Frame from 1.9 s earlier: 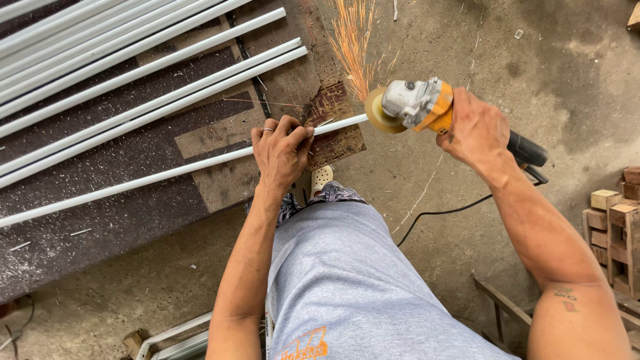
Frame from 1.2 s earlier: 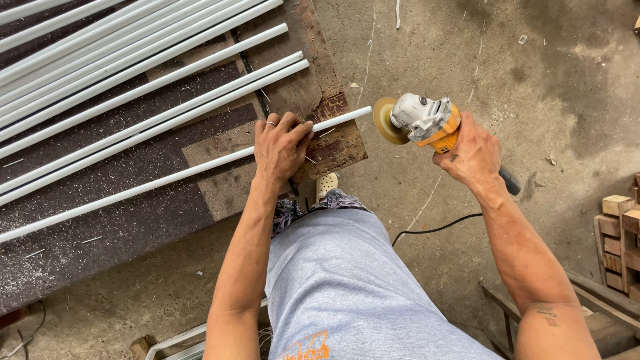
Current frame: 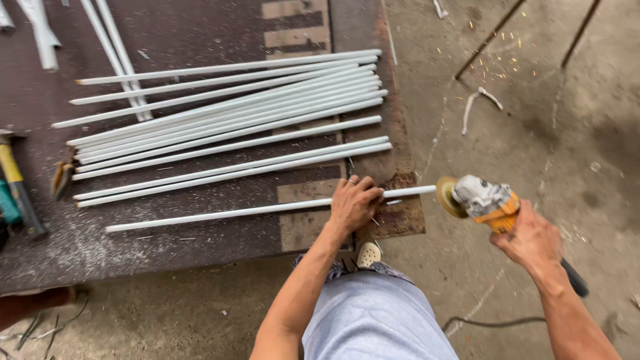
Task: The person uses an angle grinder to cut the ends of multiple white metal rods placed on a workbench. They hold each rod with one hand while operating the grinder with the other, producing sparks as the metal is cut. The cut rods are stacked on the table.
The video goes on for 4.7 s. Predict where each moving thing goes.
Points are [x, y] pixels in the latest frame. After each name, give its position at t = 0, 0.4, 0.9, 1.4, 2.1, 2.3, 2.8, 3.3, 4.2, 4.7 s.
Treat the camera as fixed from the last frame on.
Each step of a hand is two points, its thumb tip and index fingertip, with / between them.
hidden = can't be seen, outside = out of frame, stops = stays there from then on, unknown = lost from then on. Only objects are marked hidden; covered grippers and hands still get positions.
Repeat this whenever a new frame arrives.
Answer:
orange angle grinder: [497, 208] [488, 204] [501, 204] [486, 193] [487, 203] [500, 206] [488, 202] [485, 208] [520, 232] [544, 234]
white metal rod: [272, 209] [261, 209] [256, 202] [255, 200] [258, 200] [262, 200] [262, 199] [262, 199] [276, 190] [283, 192]
left hand: [381, 200]/[380, 196] [379, 198]/[378, 196] [380, 195]/[378, 191] [378, 194]/[377, 189] [378, 193]/[377, 190] [379, 193]/[376, 190] [377, 189]/[378, 186] [382, 191]/[377, 186] [376, 181]/[367, 166] [490, 286]/[471, 266]
right hand: [496, 237]/[518, 212] [493, 231]/[510, 203] [501, 236]/[522, 207] [495, 224]/[513, 196] [492, 234]/[512, 206] [498, 237]/[522, 209] [491, 231]/[511, 204] [486, 236]/[508, 211] [497, 247]/[509, 226] [530, 239]/[531, 223]

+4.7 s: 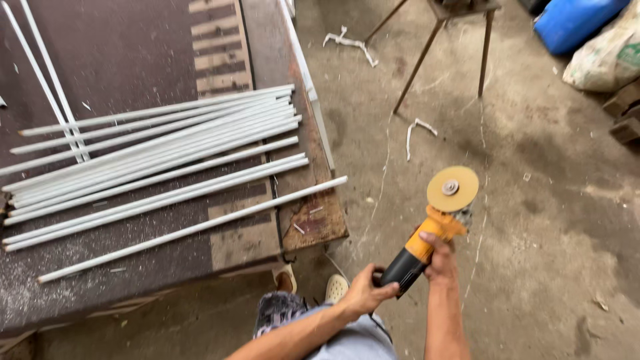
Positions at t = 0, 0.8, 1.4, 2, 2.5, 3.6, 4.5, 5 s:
orange angle grinder: [435, 230] [382, 222] [320, 221] stops
white metal rod: [196, 229] [196, 229] [196, 229] [191, 206] [167, 159] hidden hidden hidden
white metal rod: [158, 205] [158, 205] [158, 205] [158, 205] [158, 205] [181, 186] [193, 191] [199, 197]
white metal rod: [155, 199] [155, 199] [155, 199] [155, 199] [155, 199] [163, 179] [162, 183] [175, 187]
left hand: [398, 286]/[386, 271] [380, 292]/[363, 257] [291, 283]/[291, 254] [200, 202]/[204, 197] [167, 163]/[170, 158] [194, 183]/[195, 180] [209, 175]/[211, 176] [212, 175]/[215, 176]
right hand: [423, 235]/[425, 222] [378, 235]/[373, 222] [298, 243]/[323, 230] [294, 247]/[315, 235] [301, 250]/[321, 236] [292, 248]/[318, 228] stops

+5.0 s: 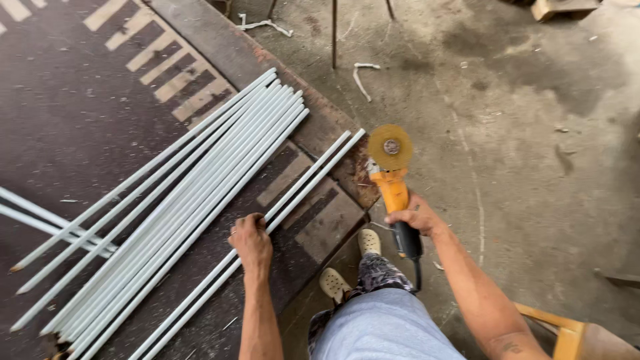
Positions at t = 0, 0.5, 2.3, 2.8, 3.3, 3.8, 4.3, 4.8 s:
orange angle grinder: [391, 186] [387, 187] [406, 152] [425, 131] [436, 143] [436, 148] [434, 140] [411, 143]
white metal rod: [250, 252] [259, 242] [259, 242] [259, 242] [259, 242] [259, 242] [259, 242] [244, 246]
white metal rod: [240, 248] [247, 231] [231, 230] stops
left hand: [259, 218]/[259, 219] [277, 201]/[275, 200] [412, 216]/[411, 212] [412, 205]/[411, 200] [417, 204]/[415, 197] [425, 207]/[418, 199] [429, 205]/[420, 190] [301, 190]/[295, 185]
right hand: [386, 219]/[384, 195] [384, 221]/[384, 199] [423, 139]/[391, 148] [414, 129]/[397, 138] [420, 139]/[408, 140] [431, 144]/[421, 136] [430, 141]/[423, 136] [415, 159]/[410, 136]

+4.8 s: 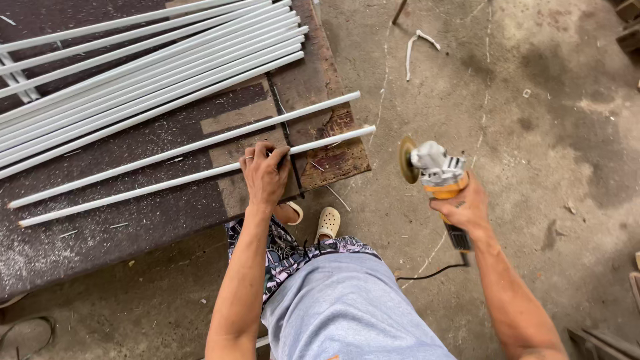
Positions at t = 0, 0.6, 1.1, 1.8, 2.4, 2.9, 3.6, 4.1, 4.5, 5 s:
orange angle grinder: [444, 182] [425, 165] [421, 165] [436, 168] [422, 170] [422, 162] [427, 171] [420, 164] [418, 151] [428, 172]
left hand: [290, 157]/[286, 148] [292, 152]/[290, 151] [292, 152]/[289, 153] [303, 166]/[299, 151] [323, 159]/[322, 155] stops
right hand: [433, 202]/[449, 173] [421, 188]/[440, 160] [420, 190]/[437, 161] [428, 193]/[451, 164] [424, 193]/[440, 164] [427, 185]/[442, 159] [423, 196]/[443, 166] [423, 190]/[438, 159] [426, 177]/[440, 148] [427, 197]/[443, 167]

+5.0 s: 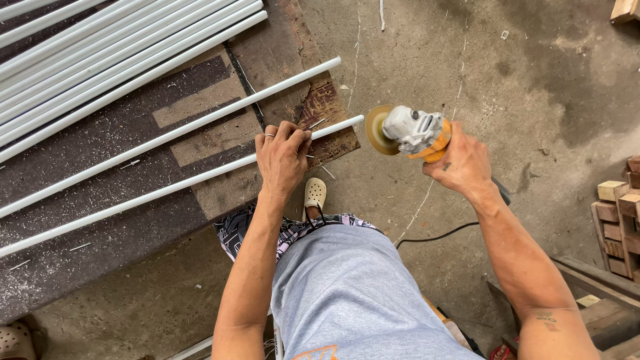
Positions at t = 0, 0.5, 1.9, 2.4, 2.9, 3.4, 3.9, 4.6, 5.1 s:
orange angle grinder: [429, 139] [419, 128] [420, 129] [439, 128] [411, 173] [412, 171] [413, 168] [414, 165] [423, 164]
right hand: [429, 167]/[444, 131] [428, 157]/[443, 121] [427, 160]/[441, 123] [435, 162]/[454, 121] [401, 189]/[401, 164] [401, 187]/[401, 158] [400, 185]/[401, 157] [403, 182]/[402, 152] [411, 184]/[417, 149]

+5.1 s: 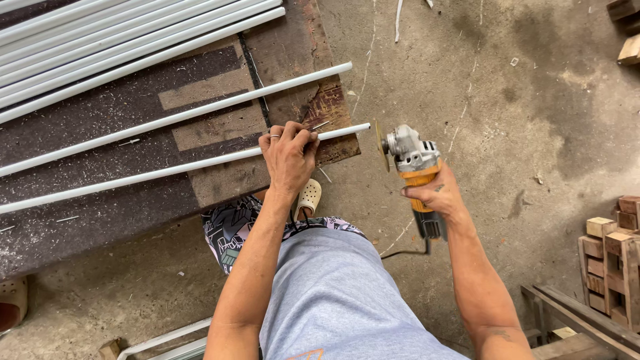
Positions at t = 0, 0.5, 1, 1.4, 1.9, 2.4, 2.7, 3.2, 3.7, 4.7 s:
orange angle grinder: [420, 174] [419, 153] [440, 135] [425, 153] [420, 136] [434, 151] [426, 152] [429, 124] [447, 180] [413, 183]
white metal rod: [178, 169] [174, 169] [179, 162] [179, 165] [167, 166] [179, 166] [176, 165] [173, 167] [181, 165] [135, 100]
white metal rod: [168, 121] [168, 121] [168, 121] [168, 121] [168, 121] [168, 121] [168, 121] [168, 121] [168, 121] [170, 166]
left hand: [319, 141]/[313, 141] [320, 141]/[314, 141] [322, 140]/[315, 130] [321, 139]/[318, 133] [321, 141]/[318, 139] [322, 137]/[320, 133] [322, 137]/[320, 135] [324, 136]/[320, 133] [305, 131]/[318, 118] [285, 145]/[283, 138]
right hand: [406, 192]/[417, 159] [413, 178]/[433, 145] [432, 166]/[451, 131] [419, 180]/[438, 148] [422, 168]/[439, 135] [427, 179]/[448, 144] [420, 181]/[440, 149] [432, 159]/[450, 128] [425, 192]/[436, 170] [400, 200]/[406, 175]

